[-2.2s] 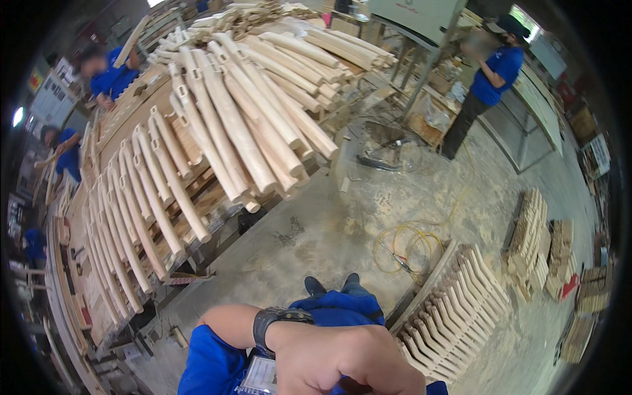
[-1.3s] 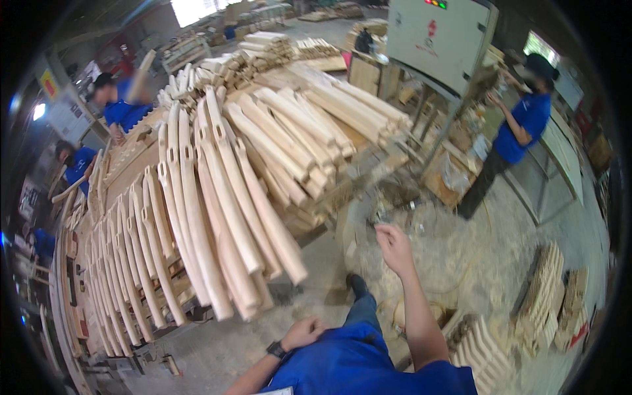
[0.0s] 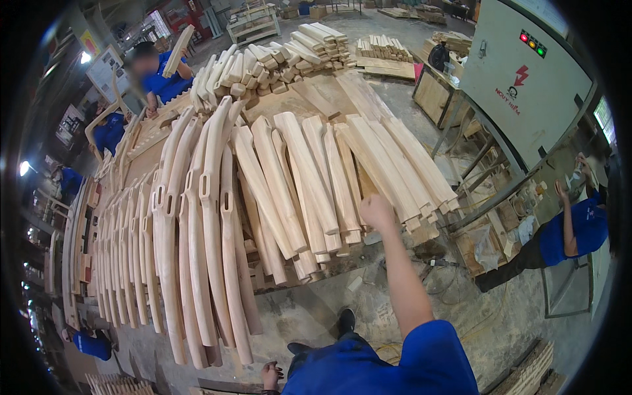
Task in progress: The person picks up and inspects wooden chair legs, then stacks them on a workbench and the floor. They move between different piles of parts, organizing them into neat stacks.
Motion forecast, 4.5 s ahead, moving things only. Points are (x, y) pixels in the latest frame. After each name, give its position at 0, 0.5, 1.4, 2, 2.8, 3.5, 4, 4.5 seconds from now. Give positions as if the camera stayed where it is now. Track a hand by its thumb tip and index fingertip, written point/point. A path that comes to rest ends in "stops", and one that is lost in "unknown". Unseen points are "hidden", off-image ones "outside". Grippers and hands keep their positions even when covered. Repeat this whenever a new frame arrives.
left hand: (272, 360)/(277, 359) (275, 359)/(280, 358) (272, 358)/(278, 357) (277, 362)/(281, 361) (279, 354)/(282, 353) (375, 363)/(370, 359) (471, 355)/(467, 353) (523, 356)/(521, 355)
right hand: (362, 200)/(368, 207) (359, 220)/(376, 213) (375, 158)/(385, 154) (344, 171)/(362, 162) outside outside outside outside

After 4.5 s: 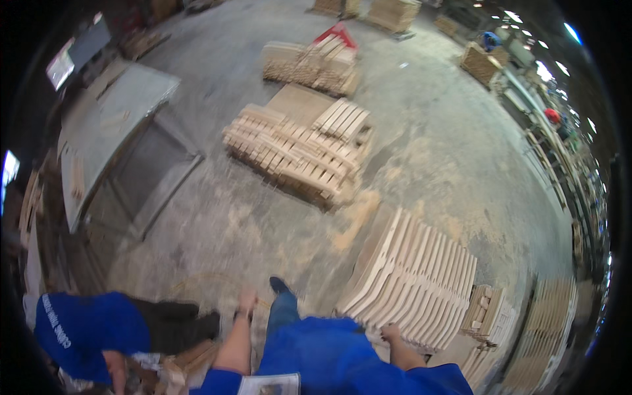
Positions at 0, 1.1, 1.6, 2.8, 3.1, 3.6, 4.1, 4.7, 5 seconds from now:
bundle of curved wooden slats: hidden (248, 136) (244, 138) (285, 141) (298, 161) (312, 166) stops
curved wooden slat: hidden (310, 183) (276, 153) (316, 160) (312, 155) hidden hidden hidden hidden
curved wooden slat: hidden (299, 143) (299, 143) (299, 143) (299, 143) (298, 143) (322, 146) hidden hidden
pair of curved wooden slats: hidden (266, 120) (266, 120) (266, 120) (266, 120) (266, 120) (266, 120) (263, 118) (281, 126)
left hand: (256, 286)/(257, 284) (248, 202)/(249, 208) (247, 139)/(244, 146) (268, 150)/(271, 145) (300, 166)/(294, 170) (300, 168)/(306, 176) (296, 171)/(306, 180) (281, 174)/(290, 186) (291, 177)/(301, 186)
right hand: (380, 327)/(385, 323) (318, 187)/(319, 181) (287, 162)/(290, 152) (328, 166)/(330, 159) (325, 164)/(327, 157) (308, 151)/(311, 147) (328, 157)/(330, 153) (273, 128)/(277, 112) (298, 134)/(299, 119)

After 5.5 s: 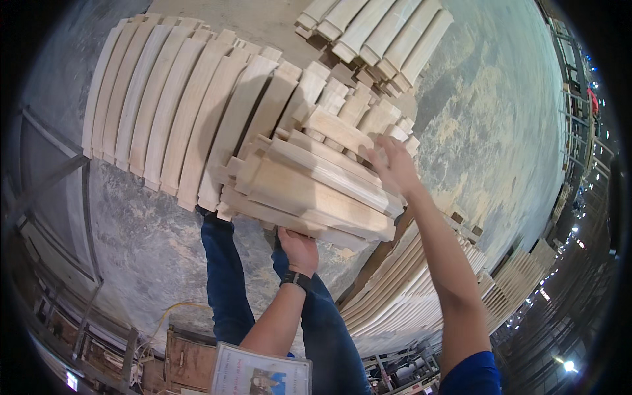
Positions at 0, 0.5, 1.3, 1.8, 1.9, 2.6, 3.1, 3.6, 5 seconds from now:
bundle of curved wooden slats: (311, 193) (309, 189) (405, 267) outside outside outside outside outside outside
curved wooden slat: (351, 136) (350, 160) hidden hidden hidden outside outside outside outside
left hand: (280, 221)/(294, 208) (298, 202)/(300, 192) (347, 360)/(322, 295) outside outside outside outside outside outside
right hand: (367, 155)/(376, 139) (357, 162)/(342, 167) (394, 271)/(381, 243) outside/(260, 355) outside/(242, 389) outside outside outside outside

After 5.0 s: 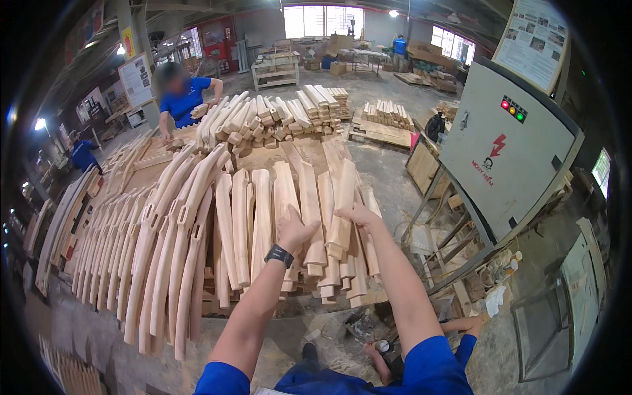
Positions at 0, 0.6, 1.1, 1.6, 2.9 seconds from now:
bundle of curved wooden slats: (324, 222) (339, 229) (327, 233) (327, 233) hidden
curved wooden slat: (342, 207) (336, 235) (336, 235) (336, 235) hidden
left hand: (317, 220)/(288, 205) (313, 229)/(291, 207) (293, 294)/(289, 279) (248, 381)/(248, 375) outside/(131, 391)
right hand: (338, 211)/(340, 209) (374, 231)/(383, 217) (413, 268)/(414, 261) (389, 271)/(380, 267) (141, 394)/(144, 394)

